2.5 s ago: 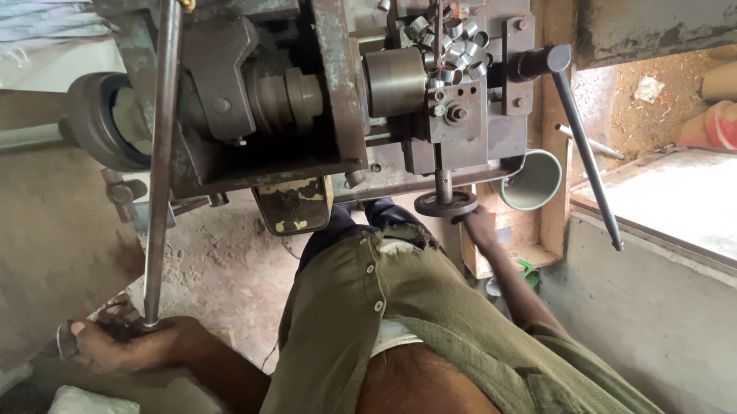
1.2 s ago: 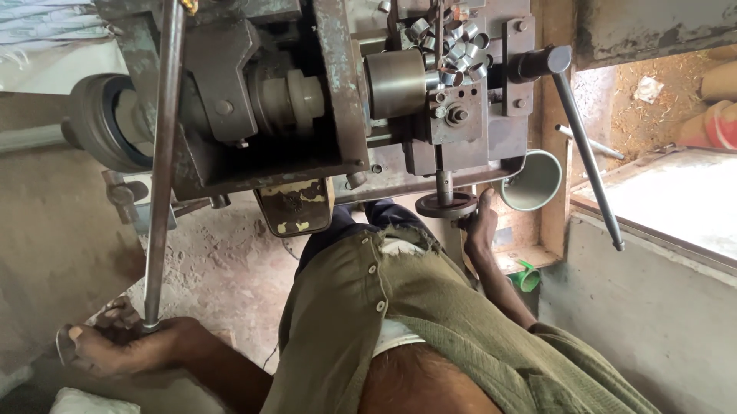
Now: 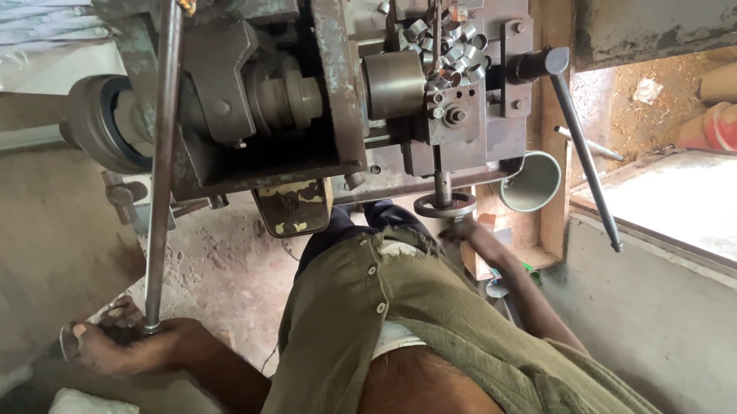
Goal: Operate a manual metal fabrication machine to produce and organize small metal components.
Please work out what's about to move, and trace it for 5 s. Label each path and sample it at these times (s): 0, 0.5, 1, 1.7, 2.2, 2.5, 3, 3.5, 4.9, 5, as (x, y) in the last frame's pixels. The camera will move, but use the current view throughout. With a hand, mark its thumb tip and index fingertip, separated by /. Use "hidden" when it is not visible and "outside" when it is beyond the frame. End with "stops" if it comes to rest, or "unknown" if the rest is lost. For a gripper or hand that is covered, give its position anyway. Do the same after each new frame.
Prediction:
long steel lever: (162, 163) (167, 162) (186, 162) (206, 169) (239, 184) (225, 175) (223, 179) (219, 176) (212, 194) (212, 195)
bunch of small metal rings: (454, 52) (454, 52) (454, 52) (454, 52) (454, 52) (457, 46) (451, 53) (449, 49) (434, 49) (434, 49)
left hand: (126, 312)/(79, 329) (118, 319)/(84, 338) (150, 324)/(130, 317) (218, 328)/(173, 313) (287, 337)/(218, 315) (226, 320)/(215, 302) (217, 321)/(210, 306) (209, 317)/(204, 306) (206, 326)/(204, 316) (209, 328)/(207, 317)
right hand: (451, 222)/(443, 226) (413, 216)/(414, 217) (432, 208)/(422, 204) (490, 107)/(521, 46) (487, 102)/outside (483, 86)/(476, 16) (457, 76)/(450, 32) (454, 69)/(448, 31) (426, 65)/(417, 46) (432, 50)/(423, 40)

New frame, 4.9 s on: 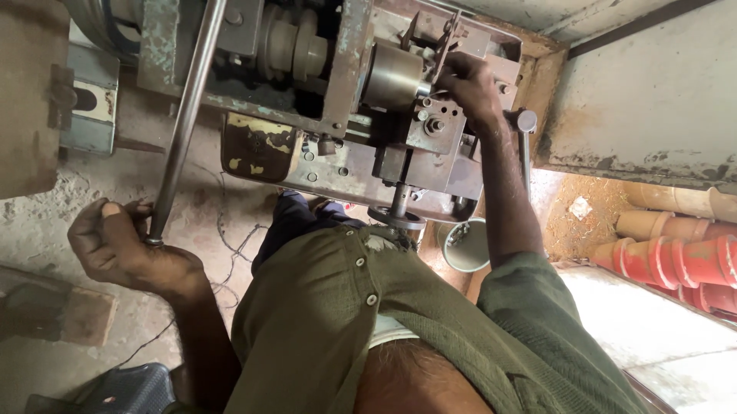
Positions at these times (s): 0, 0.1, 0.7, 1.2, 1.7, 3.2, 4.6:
long steel lever: (196, 78) (195, 79) (195, 110) (194, 116) (182, 101) (151, 65) (155, 53)
small dark handwheel: (396, 217) (396, 217) (396, 217) (396, 217) (396, 217) (388, 216) (393, 237)
bunch of small metal rings: (447, 76) (446, 77) (453, 85) (469, 144) (454, 211) hidden hidden
left hand: (110, 214)/(113, 204) (112, 217)/(115, 208) (122, 223)/(117, 215) (125, 228)/(118, 221) (86, 223)/(82, 213) outside/(13, 183) (5, 190)/outside
right hand: (436, 84)/(434, 67) (445, 75)/(440, 65) (448, 80)/(450, 68) (477, 125)/(481, 119) (445, 215)/(449, 221) (374, 222)/(370, 210) (362, 234)/(363, 236)

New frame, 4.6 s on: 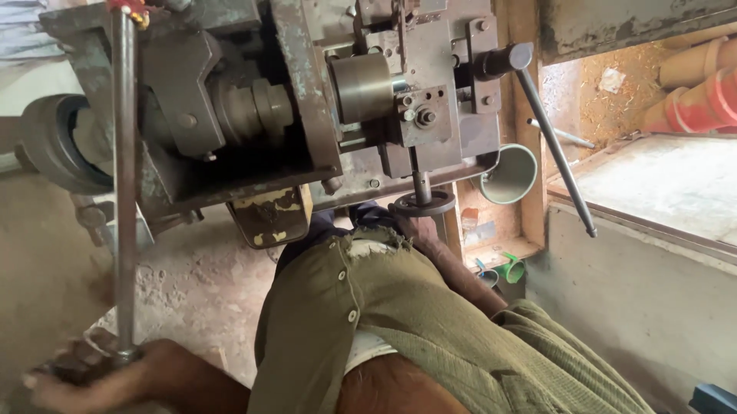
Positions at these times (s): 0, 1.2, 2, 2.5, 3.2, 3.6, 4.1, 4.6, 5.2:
long steel lever: (126, 173) (120, 178) (116, 175) (113, 171) (111, 177) (115, 180) (112, 176) (112, 178) (118, 178)
left hand: (87, 349)/(40, 374) (78, 337)/(31, 362) (79, 330)/(34, 357) (79, 335)/(29, 357) (65, 355)/(12, 370) (62, 361)/(25, 356) (68, 365)/(30, 353) (76, 366)/(33, 354) (81, 362)/(38, 353)
right hand: (394, 212)/(395, 212) (472, 195)/(445, 215) (471, 189)/(440, 212) (427, 211)/(427, 222) (395, 222)/(398, 211) (398, 224)/(398, 215) (468, 191)/(433, 200) (468, 189)/(438, 212) (433, 218)/(427, 225)

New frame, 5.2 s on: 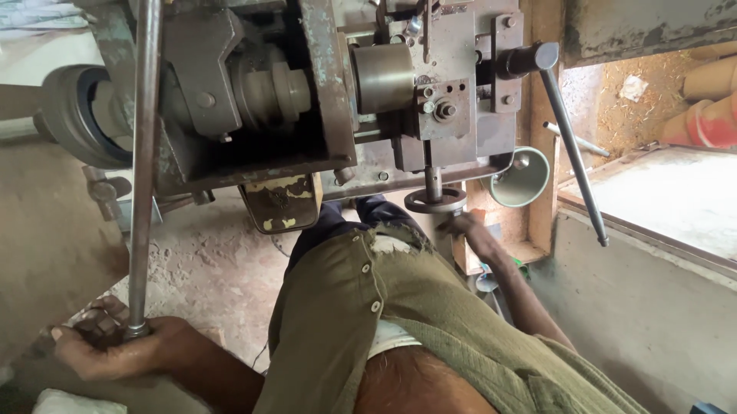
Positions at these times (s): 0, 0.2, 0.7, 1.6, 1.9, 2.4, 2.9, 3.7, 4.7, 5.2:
long steel lever: (144, 159) (150, 157) (162, 153) (142, 155) stops
left hand: (104, 338)/(62, 326) (119, 308)/(75, 334) (134, 307)/(95, 329) (93, 320)/(56, 336) (86, 337)/(60, 327) (103, 312)/(58, 337) (105, 302)/(60, 336) (91, 319)/(47, 336) (96, 315)/(57, 329) (108, 307)/(66, 336)
right hand: (447, 216)/(440, 222) (414, 211)/(411, 210) (410, 204)/(409, 205) (429, 216)/(423, 213) (487, 190)/(452, 203) (487, 188)/(451, 201) (421, 206)/(417, 213) (426, 218)/(423, 219) (486, 189)/(449, 200) (480, 190)/(452, 212)

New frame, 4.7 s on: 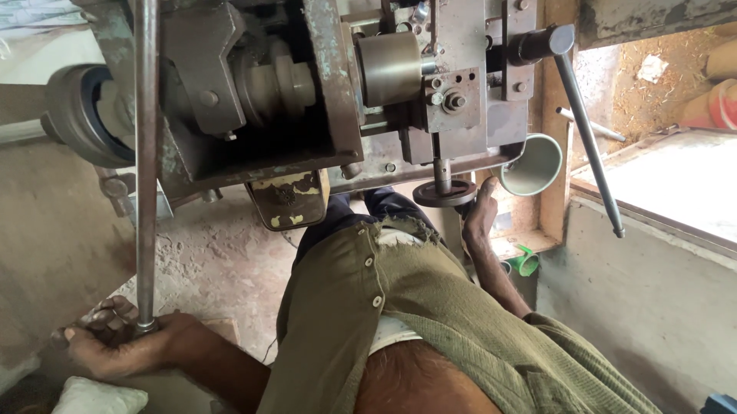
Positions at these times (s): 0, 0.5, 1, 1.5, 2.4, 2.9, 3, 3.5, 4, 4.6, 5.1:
long steel lever: (146, 155) (147, 154) (149, 156) (166, 156) (168, 158) (176, 161) (177, 157) (162, 156) (142, 138) (142, 141) (140, 149)
left hand: (109, 313)/(72, 328) (120, 306)/(80, 334) (117, 307)/(75, 326) (149, 309)/(108, 335) (149, 314)/(118, 326) (149, 329)/(128, 314) (136, 322)/(133, 303) (121, 317)/(115, 305) (103, 310)/(94, 295) (106, 314)/(98, 302) (110, 319)/(100, 308)
right hand: (497, 181)/(458, 193) (491, 182)/(462, 205) (460, 206)/(452, 212) (429, 196)/(426, 195) (425, 198)/(418, 194) (424, 192)/(417, 185) (422, 192)/(416, 183) (487, 230)/(490, 172) unknown

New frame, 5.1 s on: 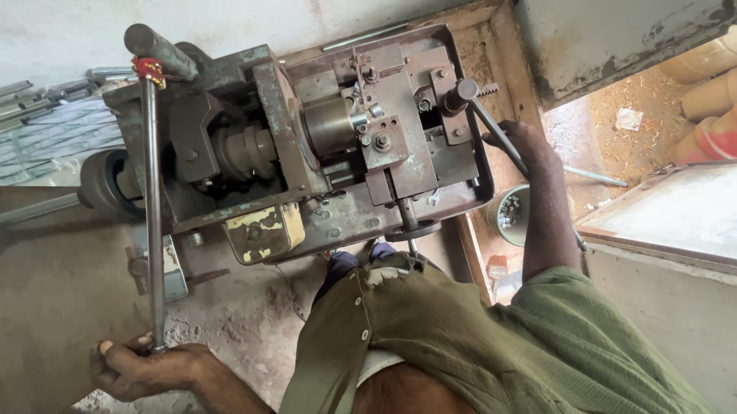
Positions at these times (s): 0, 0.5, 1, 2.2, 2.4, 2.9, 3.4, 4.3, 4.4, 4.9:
left hand: (107, 346)/(104, 341) (111, 344)/(132, 341) (112, 346)/(111, 341) (110, 345)/(119, 339) (110, 345)/(126, 340) (111, 344)/(111, 340) (131, 352)/(148, 346) (124, 345)/(121, 338) (126, 340)/(117, 337) (79, 377)/(118, 326)
right hand: (486, 138)/(495, 130) (485, 140)/(496, 133) (484, 140)/(495, 133) (481, 141)/(492, 134) (480, 142)/(492, 135) (484, 141)/(493, 135) (482, 142)/(497, 155) (484, 140)/(492, 141) (483, 138)/(492, 140) (575, 87)/(510, 35)

